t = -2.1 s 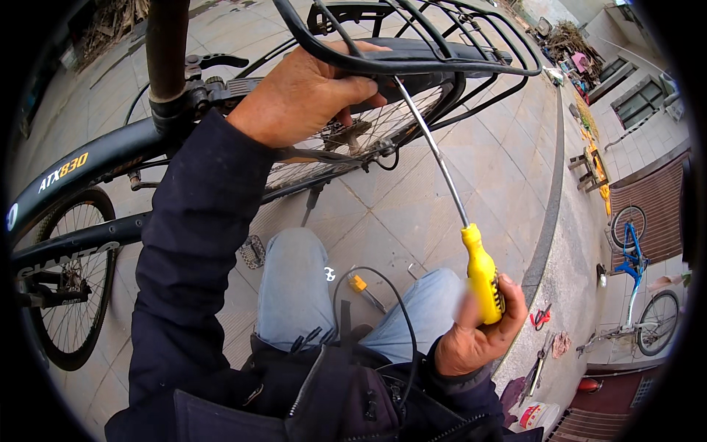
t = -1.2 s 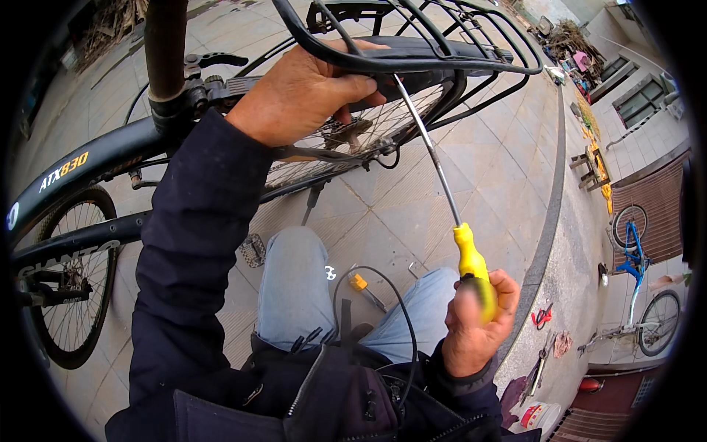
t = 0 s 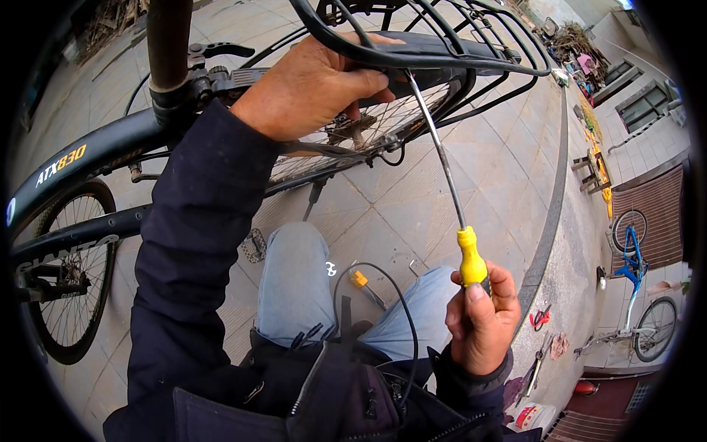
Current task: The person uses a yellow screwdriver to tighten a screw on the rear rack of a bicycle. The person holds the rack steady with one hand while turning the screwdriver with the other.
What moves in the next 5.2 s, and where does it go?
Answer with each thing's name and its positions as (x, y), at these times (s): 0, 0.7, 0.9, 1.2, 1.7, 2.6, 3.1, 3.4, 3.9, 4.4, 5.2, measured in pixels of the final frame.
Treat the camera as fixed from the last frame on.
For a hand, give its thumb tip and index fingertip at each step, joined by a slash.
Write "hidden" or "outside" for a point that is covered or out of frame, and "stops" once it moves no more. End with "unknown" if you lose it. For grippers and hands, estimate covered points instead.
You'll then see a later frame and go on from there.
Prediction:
right hand: (471, 288)/(481, 261) (505, 278)/(468, 258) (476, 299)/(467, 260) (472, 285)/(479, 255) (499, 280)/(482, 258) (478, 285)/(471, 263) (484, 297)/(480, 264) (483, 291)/(478, 265) (503, 268)/(455, 276) (498, 279)/(461, 270) (479, 287)/(475, 258)

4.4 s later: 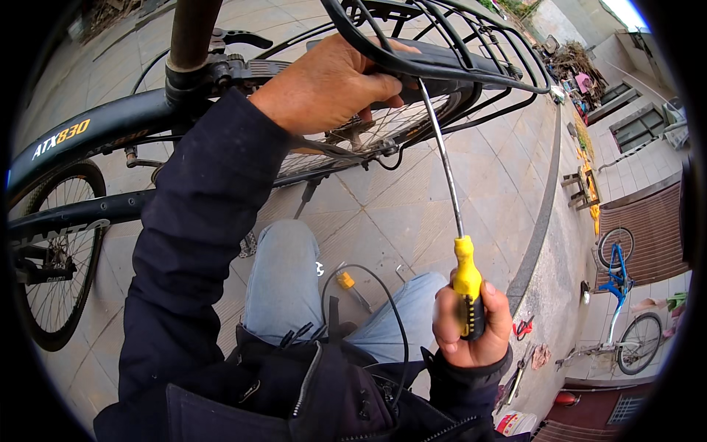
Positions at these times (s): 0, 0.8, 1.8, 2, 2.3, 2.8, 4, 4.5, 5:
left hand: (399, 84)/(418, 56) (399, 88)/(406, 58) (396, 90)/(397, 63) (395, 89)/(396, 67) (397, 88)/(398, 68) (398, 87)/(403, 64) (393, 86)/(401, 68) (394, 90)/(402, 76) (396, 88)/(403, 74)
right hand: (491, 284)/(456, 273) (472, 291)/(469, 263) (475, 281)/(463, 264) (486, 268)/(451, 266) (497, 279)/(457, 261) (472, 270)/(442, 276) (502, 284)/(467, 259) (453, 294)/(469, 270) (460, 292)/(461, 268)

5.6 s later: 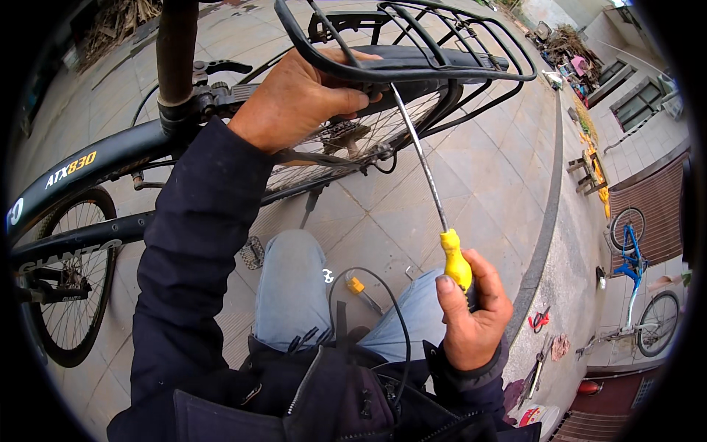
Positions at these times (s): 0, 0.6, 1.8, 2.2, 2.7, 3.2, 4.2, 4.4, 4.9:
yellow-handled screwdriver: (450, 238) (456, 241) (462, 233) (460, 233) (461, 256) (439, 260) (431, 261) (428, 255) (424, 245)
left hand: (366, 100)/(382, 67) (368, 102)/(380, 89) (369, 98)/(387, 78) (371, 100)/(387, 80) (355, 95)/(357, 81) (345, 95)/(344, 79) (323, 95)/(330, 74) (326, 96)/(334, 77) (338, 99)/(353, 92)
right hand: (439, 284)/(460, 256) (460, 284)/(460, 254) (460, 274)/(472, 248) (462, 271)/(465, 248) (463, 288)/(470, 263) (448, 295)/(451, 269) (441, 292)/(444, 265) (435, 290)/(437, 265) (435, 281)/(438, 251)

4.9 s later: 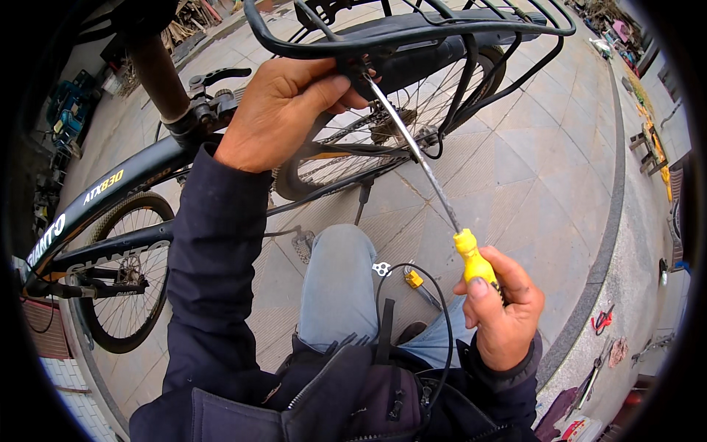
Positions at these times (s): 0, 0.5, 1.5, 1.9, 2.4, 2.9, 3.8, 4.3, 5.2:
yellow-handled screwdriver: (464, 239) (459, 241) (466, 246) (473, 243) (474, 246) (470, 250) (475, 250) (463, 253) (476, 247)
left hand: (342, 82)/(362, 72) (346, 81)/(368, 75) (360, 83)/(371, 86) (355, 81)/(373, 76) (356, 75)/(376, 70) stops
right hand: (475, 283)/(481, 246) (455, 287)/(478, 249) (501, 277)/(456, 265) (500, 277)/(468, 258) (496, 280)/(473, 257) (464, 295)/(492, 260) (473, 309)/(494, 268) (465, 317)/(501, 271) (518, 302)/(508, 264)

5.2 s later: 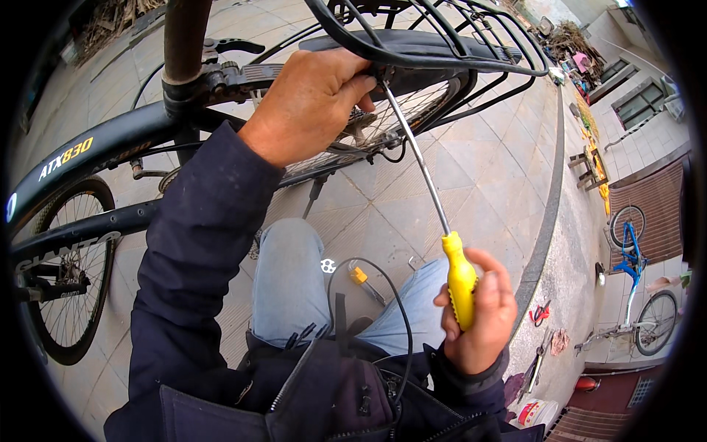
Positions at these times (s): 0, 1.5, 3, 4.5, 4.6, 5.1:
right hand: (493, 282)/(476, 254) (487, 296)/(509, 265) (466, 300)/(515, 282) (483, 302)/(512, 273) (475, 305)/(519, 283) (488, 304)/(508, 267)

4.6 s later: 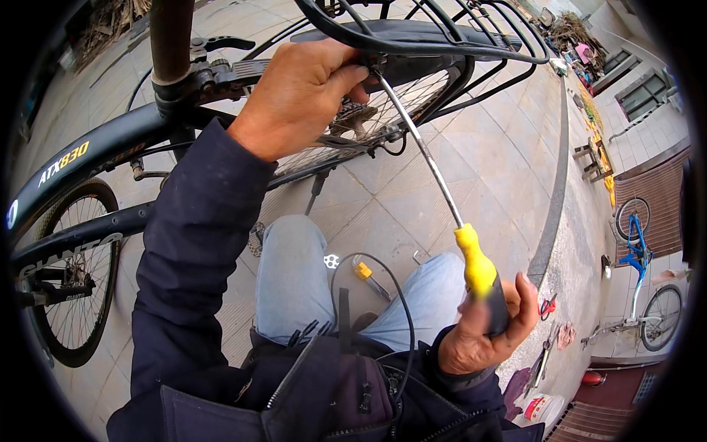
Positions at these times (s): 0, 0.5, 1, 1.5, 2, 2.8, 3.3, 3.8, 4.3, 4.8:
right hand: (475, 300)/(521, 276) (488, 299)/(509, 260) (463, 299)/(502, 263) (475, 298)/(511, 266) (470, 305)/(502, 271) (471, 289)/(515, 263) (461, 296)/(502, 268) (482, 281)/(493, 255) (467, 290)/(499, 263) (471, 292)/(514, 285)

